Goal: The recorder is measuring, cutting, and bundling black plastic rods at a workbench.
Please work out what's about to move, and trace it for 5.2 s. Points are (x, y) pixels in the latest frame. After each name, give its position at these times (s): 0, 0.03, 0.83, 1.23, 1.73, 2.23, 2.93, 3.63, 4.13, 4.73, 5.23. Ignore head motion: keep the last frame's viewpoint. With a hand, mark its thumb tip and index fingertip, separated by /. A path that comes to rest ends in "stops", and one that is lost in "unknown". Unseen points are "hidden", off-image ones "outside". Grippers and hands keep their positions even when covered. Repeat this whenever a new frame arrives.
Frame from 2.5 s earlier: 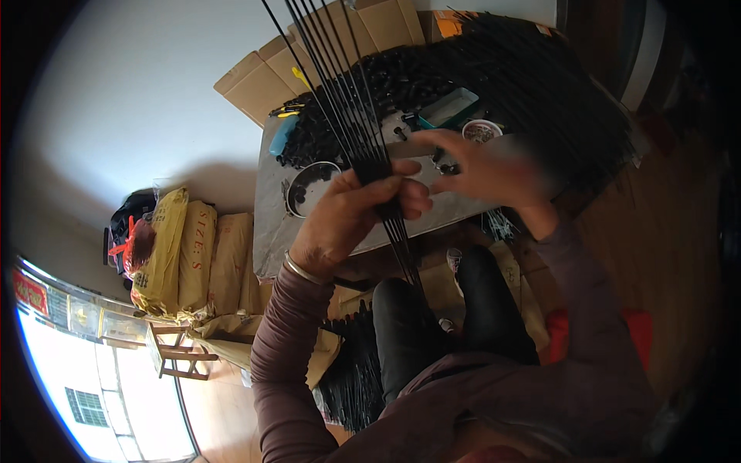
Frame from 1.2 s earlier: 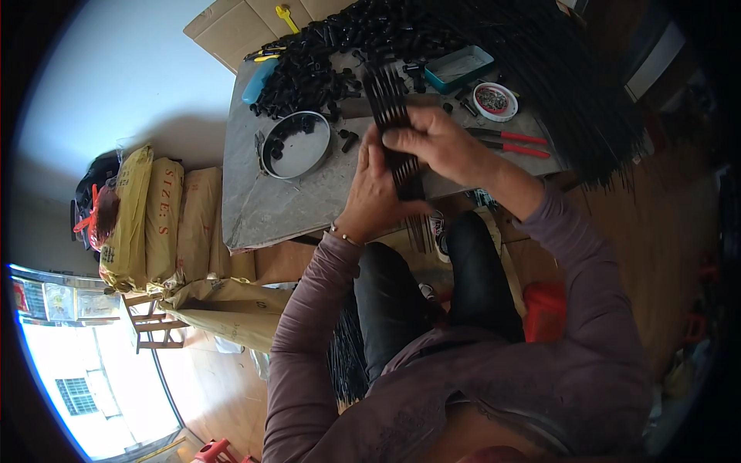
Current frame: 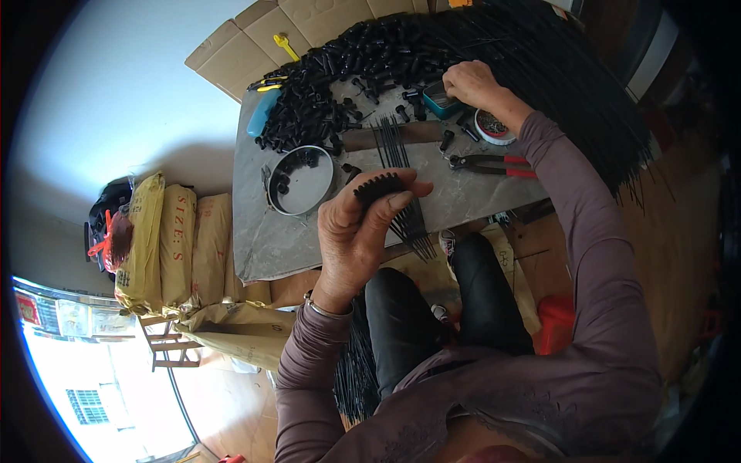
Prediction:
bundle of black rods: (394, 203) (394, 202) (395, 204) (394, 205) (413, 198) (404, 199) (402, 201) (409, 202) (415, 195) (423, 206) (447, 196)
long thin metal wire: hidden hidden (427, 159) (429, 165) (431, 159) (412, 158) hidden hidden hidden hidden hidden
left hand: (401, 195)/(408, 176) (401, 194)/(409, 175) (398, 183)/(407, 163) (400, 185)/(409, 167) (427, 191)/(437, 162) (420, 192)/(428, 158) (419, 191)/(424, 155) (425, 193)/(434, 169) (442, 208)/(436, 189) (447, 237)/(431, 196) (452, 232)/(449, 200)
right hand: (452, 89)/(451, 87) (451, 85)/(449, 83) (454, 160)/(420, 152) (453, 166)/(417, 157) (442, 158)/(437, 152) (414, 168)/(424, 151) (412, 172)/(424, 156) (410, 172)/(418, 157) (391, 173)/(385, 155) (395, 155)/(392, 144) (424, 136)/(439, 135)

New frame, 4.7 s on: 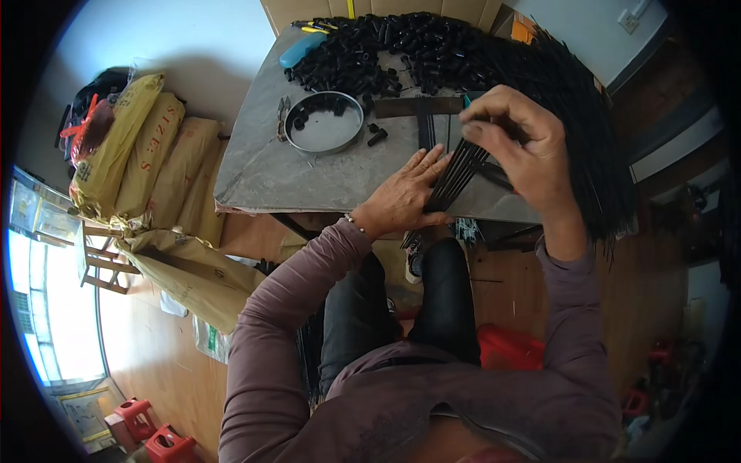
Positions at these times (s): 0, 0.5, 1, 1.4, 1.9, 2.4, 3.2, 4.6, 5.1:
bundle of black rods: (449, 185) (459, 189) (454, 182) (450, 187) (447, 191) (450, 190) (447, 191) (436, 171) (437, 165)
left hand: (447, 225)/(442, 184) (455, 222)/(458, 193) (455, 215)/(462, 186) (455, 218)/(448, 174) (456, 217)/(463, 179) (455, 215)/(467, 186) (455, 216)/(447, 175) (447, 168)/(440, 111) (456, 112)/(462, 93)
right hand: (470, 124)/(471, 114) (450, 131)/(462, 136) (440, 92)/(439, 91) (451, 110)/(450, 106) (443, 116)/(451, 124) (459, 113)/(457, 120) (470, 139)/(449, 138) (441, 170)/(438, 157) (453, 154)/(448, 146)

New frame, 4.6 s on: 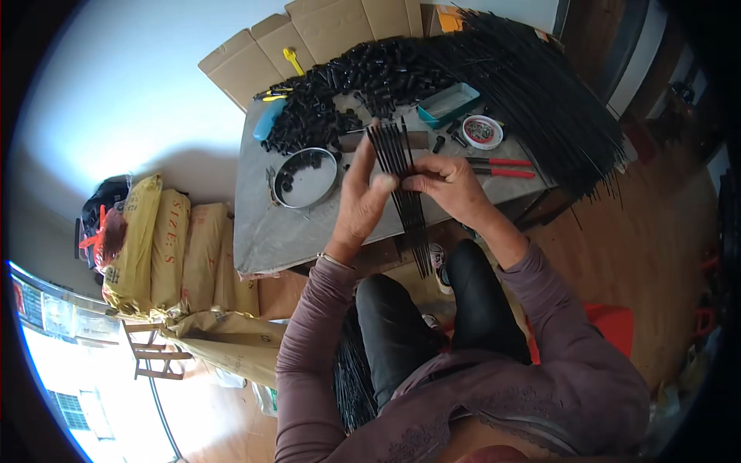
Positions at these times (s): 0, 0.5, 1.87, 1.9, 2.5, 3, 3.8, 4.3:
bundle of black rods: (402, 185) (397, 180) (394, 179) (395, 179) (404, 181) (398, 188) (420, 197) (423, 209)
long thin metal wire: hidden hidden hidden hidden hidden (388, 160) (439, 157) (473, 172)
left hand: (406, 179)/(387, 133) (388, 130)/(390, 112) (369, 124)/(378, 110) (372, 123)/(381, 109) (397, 204)/(383, 159) (425, 232)/(413, 181) (433, 237)/(414, 180) (435, 239)/(417, 177)
right hand: (406, 182)/(400, 172) (410, 165)/(405, 159) (412, 166)/(408, 148) (412, 166)/(407, 149) (388, 174)/(384, 177) (388, 193)/(387, 182) (393, 123)/(398, 123) (398, 120)/(405, 122)

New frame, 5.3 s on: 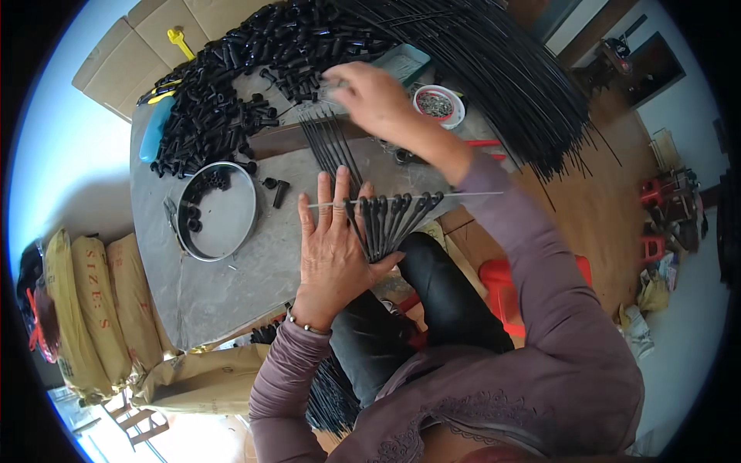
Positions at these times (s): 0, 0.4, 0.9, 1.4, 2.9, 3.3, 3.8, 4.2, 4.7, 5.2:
bundle of black rods: (376, 229) (387, 229) (383, 232) (389, 233) (385, 240) (389, 239) (386, 237) (386, 237) (383, 232) (373, 232)
red-handled pincers: (457, 152) (447, 156) (443, 148) (376, 150) (365, 159) (363, 154) (419, 161) (423, 166) (419, 167) (419, 157)
long thin metal wire: (403, 199) (445, 186) (456, 188) (473, 197) (468, 221) (477, 205) (471, 199) (447, 200) (434, 190) (397, 207)
right hand: (342, 90)/(343, 83) (461, 166)/(465, 153) (449, 159)/(449, 156) (376, 139)/(361, 143) (355, 132)/(344, 148) (355, 127)/(340, 136) (431, 151)/(409, 148) (430, 169)/(417, 162) (440, 183)/(433, 166) (430, 153)/(427, 141)

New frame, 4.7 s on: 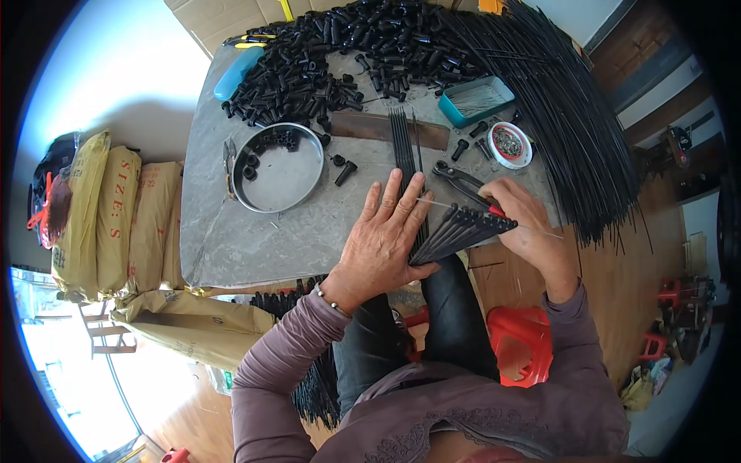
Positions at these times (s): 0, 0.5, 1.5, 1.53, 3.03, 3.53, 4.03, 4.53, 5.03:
bundle of black rods: (428, 241) (419, 238) (409, 238) (408, 239) (422, 242) (424, 247) stops
long thin metal wire: (486, 218) (448, 223) (405, 265) (409, 264) (476, 243) (498, 244) (504, 236) (499, 231) (513, 235)
right hand: (492, 214)/(490, 196) (492, 183)/(493, 171) (478, 100)/(480, 100) (478, 99)/(480, 99) (420, 110)/(416, 107) (420, 106)/(418, 104) (418, 107)/(414, 104) (412, 108)/(406, 101) (434, 114)/(429, 107)

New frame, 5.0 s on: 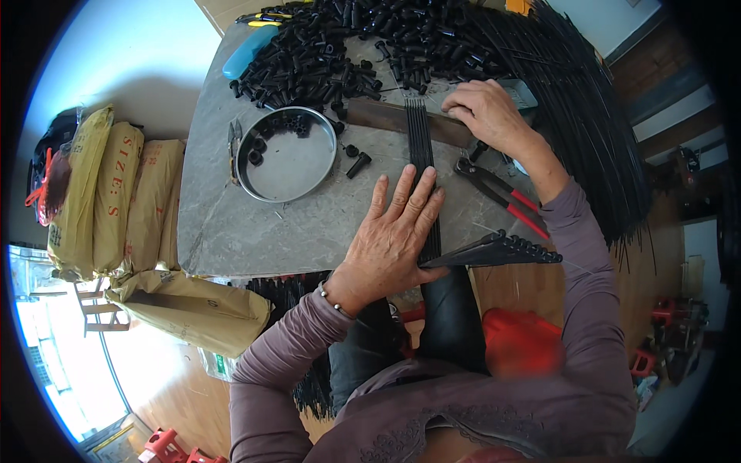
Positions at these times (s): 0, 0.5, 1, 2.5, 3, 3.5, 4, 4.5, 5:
bundle of black rods: (438, 249) (437, 248) (435, 248) (436, 242) (424, 242) (416, 239) (443, 224) (444, 240) (440, 245)
long thin metal wire: (527, 245) (528, 240) (525, 225) (485, 240) (440, 253) (398, 262) hidden hidden hidden
left hand: (441, 272)/(442, 189) (442, 273)/(444, 189) (443, 272)/(441, 191) (438, 271)/(444, 193) (434, 276)/(443, 196) (430, 267)/(429, 190) (443, 269)/(442, 189) (433, 274)/(429, 213) (434, 278)/(423, 217)
right hand: (455, 110)/(451, 103) (450, 102)/(450, 102) (446, 105)/(444, 101) (450, 109)/(440, 105) (467, 105)/(459, 100) (537, 107)/(533, 105) (432, 89)/(428, 87) (232, 193)/(233, 188) (220, 169)/(226, 160)

